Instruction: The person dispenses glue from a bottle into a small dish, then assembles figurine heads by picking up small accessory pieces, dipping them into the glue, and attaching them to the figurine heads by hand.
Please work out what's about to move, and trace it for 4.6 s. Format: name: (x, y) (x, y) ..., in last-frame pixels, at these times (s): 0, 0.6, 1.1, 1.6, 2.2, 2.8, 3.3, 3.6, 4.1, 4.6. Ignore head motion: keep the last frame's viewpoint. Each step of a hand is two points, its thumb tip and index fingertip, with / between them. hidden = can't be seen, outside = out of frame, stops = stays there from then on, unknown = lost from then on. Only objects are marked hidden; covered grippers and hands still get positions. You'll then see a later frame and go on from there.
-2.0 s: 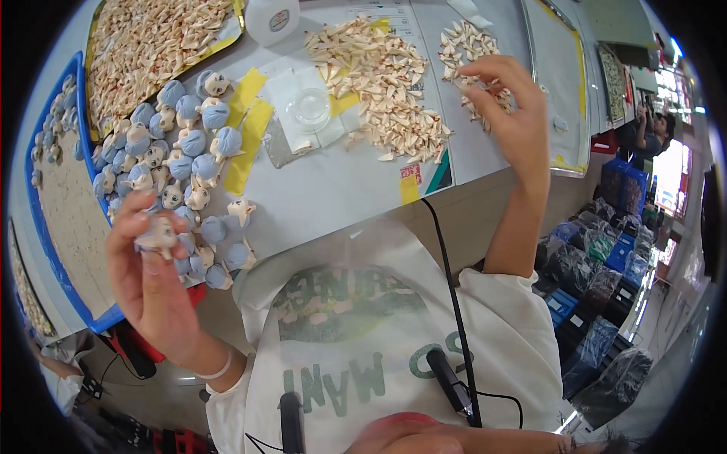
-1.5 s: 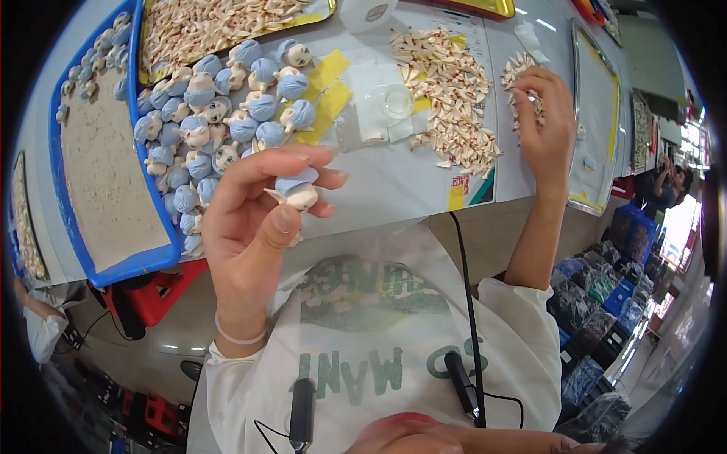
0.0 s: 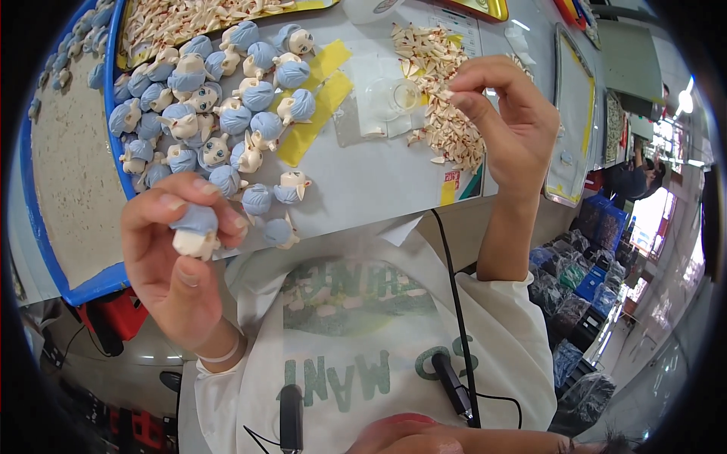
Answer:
blue-haired figurine head: (195, 232) (264, 237) (345, 261) (371, 277) (364, 269) (366, 271) (357, 257) (345, 248) (327, 244) (335, 232)
small cream ear piece: (446, 95) (423, 139) (371, 266) (391, 273) (389, 271) (390, 277) (442, 227) (460, 208) (506, 124) hidden
left hand: (188, 275)/(173, 193) (265, 301)/(251, 214) (361, 303)/(332, 231) (375, 283)/(370, 270) (378, 308)/(356, 233) (372, 319)/(367, 230) (364, 310)/(351, 215) (354, 299)/(331, 210) (341, 288)/(303, 201) (352, 279)/(303, 187)
right hand: (459, 96)/(462, 86) (424, 138)/(434, 120) (371, 273)/(389, 250) (383, 291)/(408, 258) (384, 272)/(405, 251) (395, 267)/(411, 256) (458, 229)/(427, 216) (472, 206)/(462, 192) (514, 125)/(517, 122) (501, 144)/(506, 136)

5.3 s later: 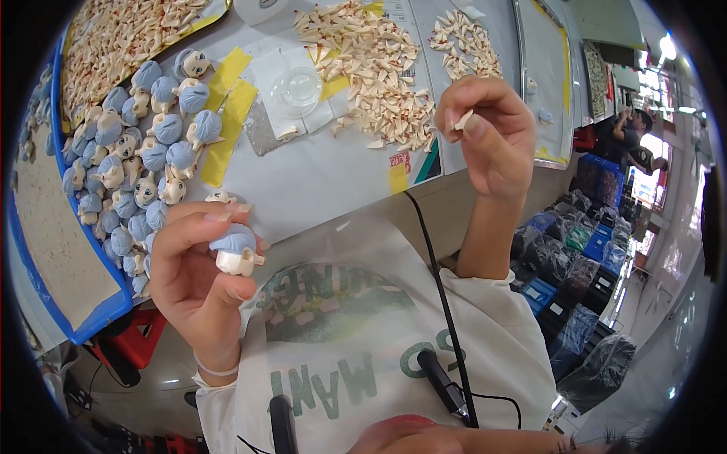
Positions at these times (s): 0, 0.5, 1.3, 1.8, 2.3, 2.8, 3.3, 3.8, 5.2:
blue-haired figurine head: (235, 250) (229, 264) (199, 253) (225, 268) (282, 291) (558, 121) (563, 110) hidden hidden
blue-haired figurine head: hidden hidden hidden hidden hidden (116, 174) (102, 233) (205, 349) (266, 393)
small cream ear piece: (463, 120) (408, 100) (291, 85) (269, 262) hidden hidden hidden hidden hidden
left hand: (244, 292)/(205, 210) (261, 318)/(218, 238) (223, 316)/(204, 219) (271, 311)/(224, 230) (318, 300)/(274, 251) (121, 185)/(109, 158) (109, 242)/(84, 216) (226, 353)/(209, 319) (278, 409)/(275, 397)
right hand: (464, 118)/(463, 103) (404, 95)/(407, 72) (294, 45)/(286, 35) (279, 275)/(279, 242) (314, 294)/(323, 235) (544, 107)/(549, 101) (481, 95)/(484, 76) (446, 89)/(445, 82) (564, 111)/(553, 79)

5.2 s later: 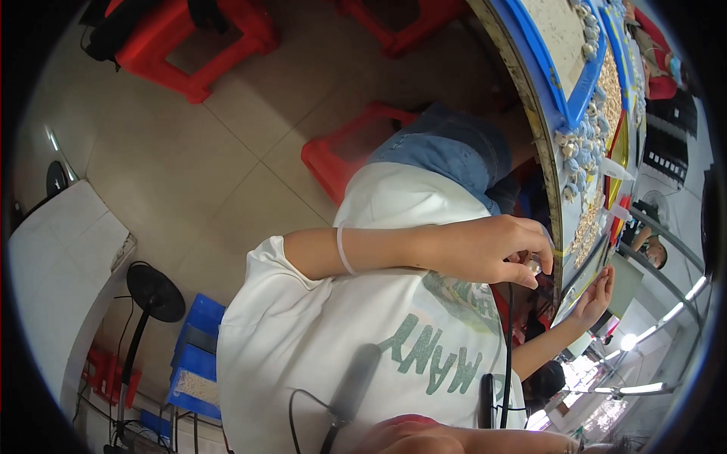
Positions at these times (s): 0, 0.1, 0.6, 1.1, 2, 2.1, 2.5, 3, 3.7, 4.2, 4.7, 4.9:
blue-haired figurine head: (532, 267) (530, 265) (528, 259) (521, 257) (573, 224) (586, 214) (604, 207) (604, 205) (601, 221) (591, 206) (582, 194) (582, 194)
blue-haired figurine head: hidden hidden hidden hidden hidden hidden hidden hidden hidden hidden (621, 147) (641, 154)
small cream ear piece: hidden hidden hidden hidden hidden hidden (601, 203) (603, 206) (601, 235) (594, 244) stops
left hand: (533, 287)/(541, 273) (530, 285)/(539, 272) (522, 279)/(534, 264) (517, 280)/(528, 265) (567, 240)/(578, 223) (582, 231)/(587, 214) (603, 222)/(599, 205) (602, 221)/(602, 198) (603, 232)/(597, 208) (571, 199)/(586, 199) (599, 130)/(606, 124) (617, 144)/(621, 129)
right hand: (607, 278)/(609, 267) (607, 279)/(609, 268) (611, 272)/(612, 261) (606, 273)/(610, 261) (599, 249)/(603, 246) (604, 237)/(608, 233) (604, 210)/(607, 206) (604, 212)/(609, 211) (598, 236)/(606, 234) (593, 245)/(598, 244) stops

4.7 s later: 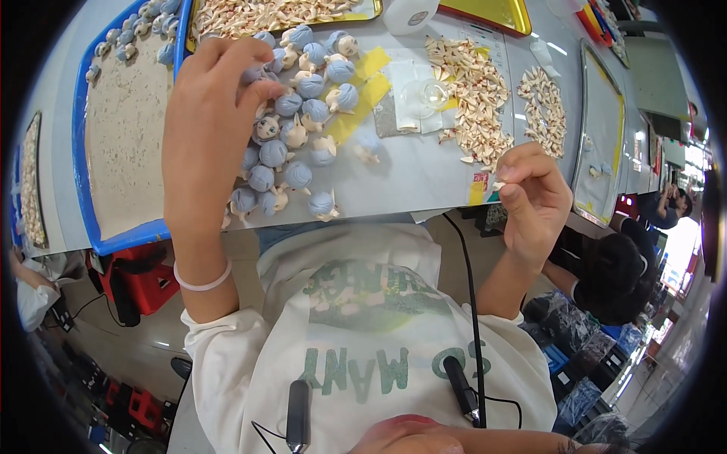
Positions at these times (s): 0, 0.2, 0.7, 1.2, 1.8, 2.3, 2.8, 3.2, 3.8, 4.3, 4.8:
blue-haired figurine head: (366, 145) (366, 145) (366, 145) (366, 145) (366, 145) (366, 145) (366, 145) (366, 145) (380, 149) (390, 191) (387, 203)
blue-haired figurine head: (257, 75) (222, 61) (346, 187) (379, 214) (395, 231) (447, 210) (588, 159) stops
small cream ear piece: (499, 185) (503, 182) (465, 199) (402, 218) hidden hidden hidden hidden hidden hidden hidden
left hand: (264, 77)/(261, 50) (255, 79)/(235, 51) (358, 222)/(339, 154) (378, 254)/(370, 187) (403, 266)/(397, 206) (432, 242)/(425, 190) (216, 153)/(214, 121) (335, 114)/(355, 84) (368, 182)/(394, 158) (395, 219)/(385, 166) (396, 246)/(384, 185)
right hand: (499, 188)/(510, 177) (502, 183)/(512, 174) (467, 200)/(479, 185) (408, 219)/(422, 202) (413, 229)/(440, 223) (444, 231)/(449, 164) (587, 162)/(590, 149) (581, 144)/(585, 132) (506, 151)/(506, 132) (495, 140)/(499, 136) (505, 137)/(500, 125)

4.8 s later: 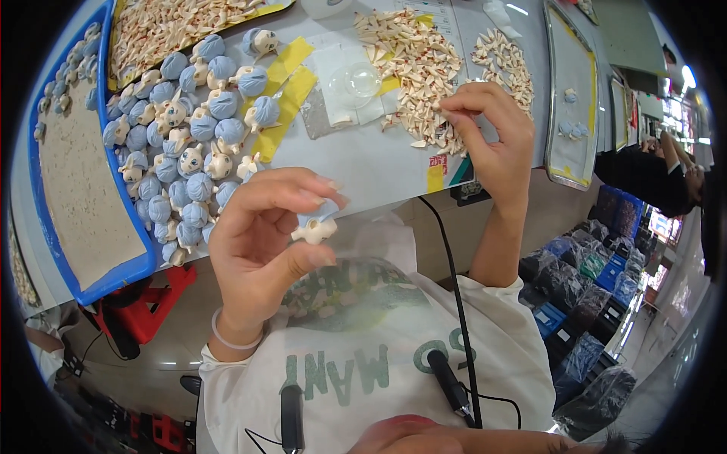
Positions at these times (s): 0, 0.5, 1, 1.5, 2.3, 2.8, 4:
blue-haired figurine head: (316, 221) (318, 217) (327, 220) (322, 217) (307, 226) (300, 284) (330, 276)
small cream ear piece: (440, 108) (480, 116) (468, 81) hidden hidden hidden hidden
left hand: (333, 268)/(310, 202) (322, 263)/(309, 204) (338, 262)/(317, 210) (333, 256)/(316, 209) (318, 256)/(300, 216) (312, 296)/(315, 274) (340, 306)/(343, 269)
right hand: (461, 111)/(453, 99) (489, 120)/(490, 107) (482, 86)/(483, 75) (498, 69)/(496, 53) (518, 72)/(524, 69) (535, 98)/(535, 88) (483, 165)/(458, 148)

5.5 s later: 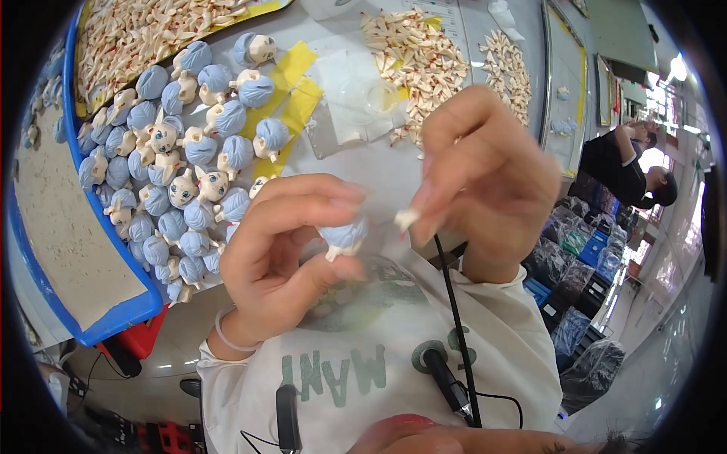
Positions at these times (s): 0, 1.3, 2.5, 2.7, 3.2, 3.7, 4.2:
blue-haired figurine head: (343, 235) (562, 126) hidden hidden hidden hidden hidden
blue-haired figurine head: hidden hidden (191, 127) (172, 132) (52, 213) (220, 305) (327, 281)
small cream ear piece: hidden hidden (456, 62) (475, 55) (483, 61) (475, 74) (416, 92)
left hand: (356, 274)/(339, 209) (269, 251)/(249, 230) (210, 134)/(187, 105) (168, 142)/(149, 118) (55, 219)/(43, 195) (198, 331)/(198, 278) (341, 321)/(329, 253)
right hand: (399, 217)/(418, 181) (560, 121)/(561, 111) (469, 63)/(470, 55) (486, 62)/(487, 53) (488, 74)/(490, 57) (488, 77)/(486, 64) (440, 83)/(436, 75)

